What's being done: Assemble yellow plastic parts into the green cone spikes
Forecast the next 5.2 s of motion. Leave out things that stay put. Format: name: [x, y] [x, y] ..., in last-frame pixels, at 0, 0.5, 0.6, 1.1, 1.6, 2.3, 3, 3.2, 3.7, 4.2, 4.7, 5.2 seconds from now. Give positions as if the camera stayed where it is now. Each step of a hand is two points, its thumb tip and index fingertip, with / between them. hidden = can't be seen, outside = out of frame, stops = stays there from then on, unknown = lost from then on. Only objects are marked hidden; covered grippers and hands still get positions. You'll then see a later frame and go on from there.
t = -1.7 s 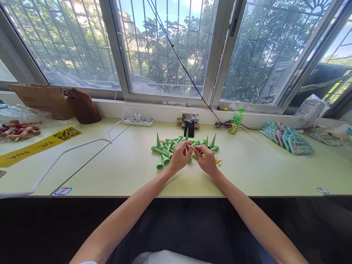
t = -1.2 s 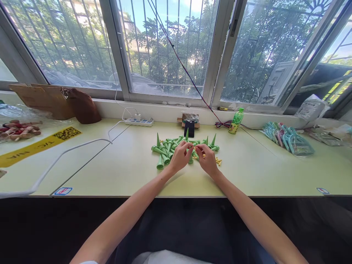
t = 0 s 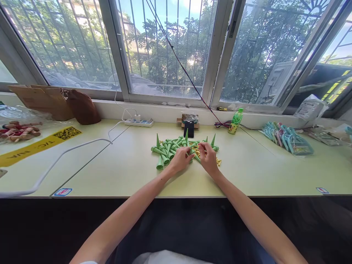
left hand: [194, 155]/[189, 157] [188, 146]/[188, 146] [187, 145]/[187, 145] [188, 145]/[188, 145] [188, 145]/[188, 146] [189, 146]/[189, 146] [188, 146]/[189, 146] [188, 145]/[188, 146] [189, 146]/[189, 147] stops
right hand: [200, 146]/[198, 146] [199, 146]/[197, 148] [198, 146]/[196, 149] [197, 148]/[195, 150] [193, 150]/[192, 150] [192, 151]/[192, 152] [193, 151]/[191, 151] [193, 152]/[192, 151] [192, 150]/[196, 157] [191, 152]/[191, 154] [190, 153]/[192, 155] [191, 152]/[195, 159]

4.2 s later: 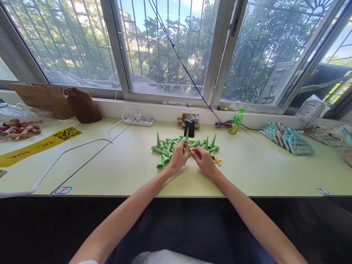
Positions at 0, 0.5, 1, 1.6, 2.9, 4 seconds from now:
right hand: [191, 152]/[191, 154] [191, 153]/[192, 155] [191, 151]/[196, 159] [191, 152]/[198, 160] [191, 152]/[194, 158] [191, 154]/[193, 157]

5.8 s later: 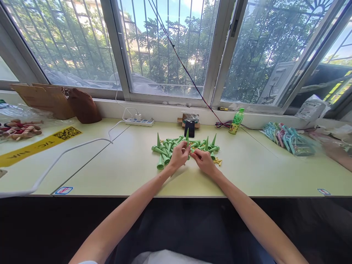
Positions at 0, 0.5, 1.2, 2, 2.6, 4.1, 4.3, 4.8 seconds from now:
green plastic cone spike: [188, 140] [187, 140] [188, 140] [187, 140] [164, 127] [155, 130] [154, 130] [157, 132]
left hand: [191, 147]/[190, 149] [192, 146]/[190, 148] [192, 147]/[190, 148] [191, 147]/[189, 151] [167, 124]/[167, 128] [159, 130]/[159, 132] stops
right hand: [191, 153]/[197, 160] [191, 154]/[194, 156] [191, 154]/[195, 159] [192, 152]/[199, 159] [191, 153]/[197, 160] [190, 157]/[195, 165] [189, 159]/[194, 166] [188, 162]/[191, 168]

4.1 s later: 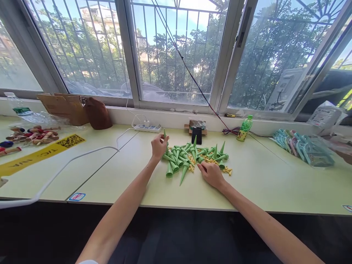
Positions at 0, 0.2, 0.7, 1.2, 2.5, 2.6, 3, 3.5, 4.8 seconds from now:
green plastic cone spike: [184, 173] [184, 173] [184, 173] [184, 173] [184, 173] [184, 173] [184, 173] [184, 173] [191, 168]
small yellow plastic part: hidden hidden hidden hidden hidden hidden hidden [193, 169] [197, 161]
left hand: [168, 136]/[167, 138] [168, 137]/[166, 138] [169, 138]/[166, 138] [166, 136]/[162, 136] [188, 152]/[182, 159] [188, 155]/[184, 160] [189, 159]/[187, 161] [190, 165]/[188, 164] [193, 158]/[187, 158]
right hand: [199, 164]/[204, 172] [198, 166]/[203, 173] [197, 169]/[200, 175] [195, 164]/[199, 173] [201, 160]/[203, 165] [200, 162]/[199, 165] [198, 164]/[197, 167] [193, 171]/[194, 170] [199, 161]/[198, 165]

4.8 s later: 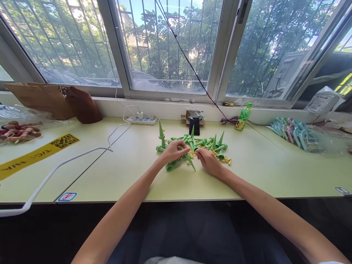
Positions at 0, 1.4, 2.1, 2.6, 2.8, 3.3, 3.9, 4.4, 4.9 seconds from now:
left hand: [191, 150]/[185, 151] [194, 150]/[190, 154] [195, 151]/[188, 157] [195, 152]/[189, 158] [196, 152]/[189, 157] [195, 152]/[189, 154] stops
right hand: [197, 153]/[196, 157] [198, 155]/[194, 154] stops

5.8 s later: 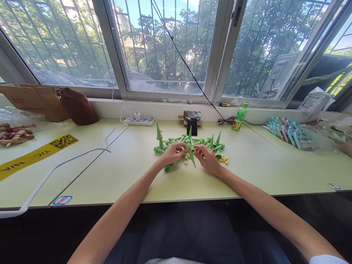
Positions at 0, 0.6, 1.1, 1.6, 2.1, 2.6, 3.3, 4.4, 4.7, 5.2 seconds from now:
right hand: [195, 153]/[193, 149] [195, 153]/[194, 155] [196, 153]/[195, 158] [196, 151]/[197, 157] [197, 151]/[200, 158] [197, 151]/[203, 159] [196, 152]/[193, 150] [196, 155]/[195, 159] [196, 154]/[198, 160] [197, 151]/[199, 157]

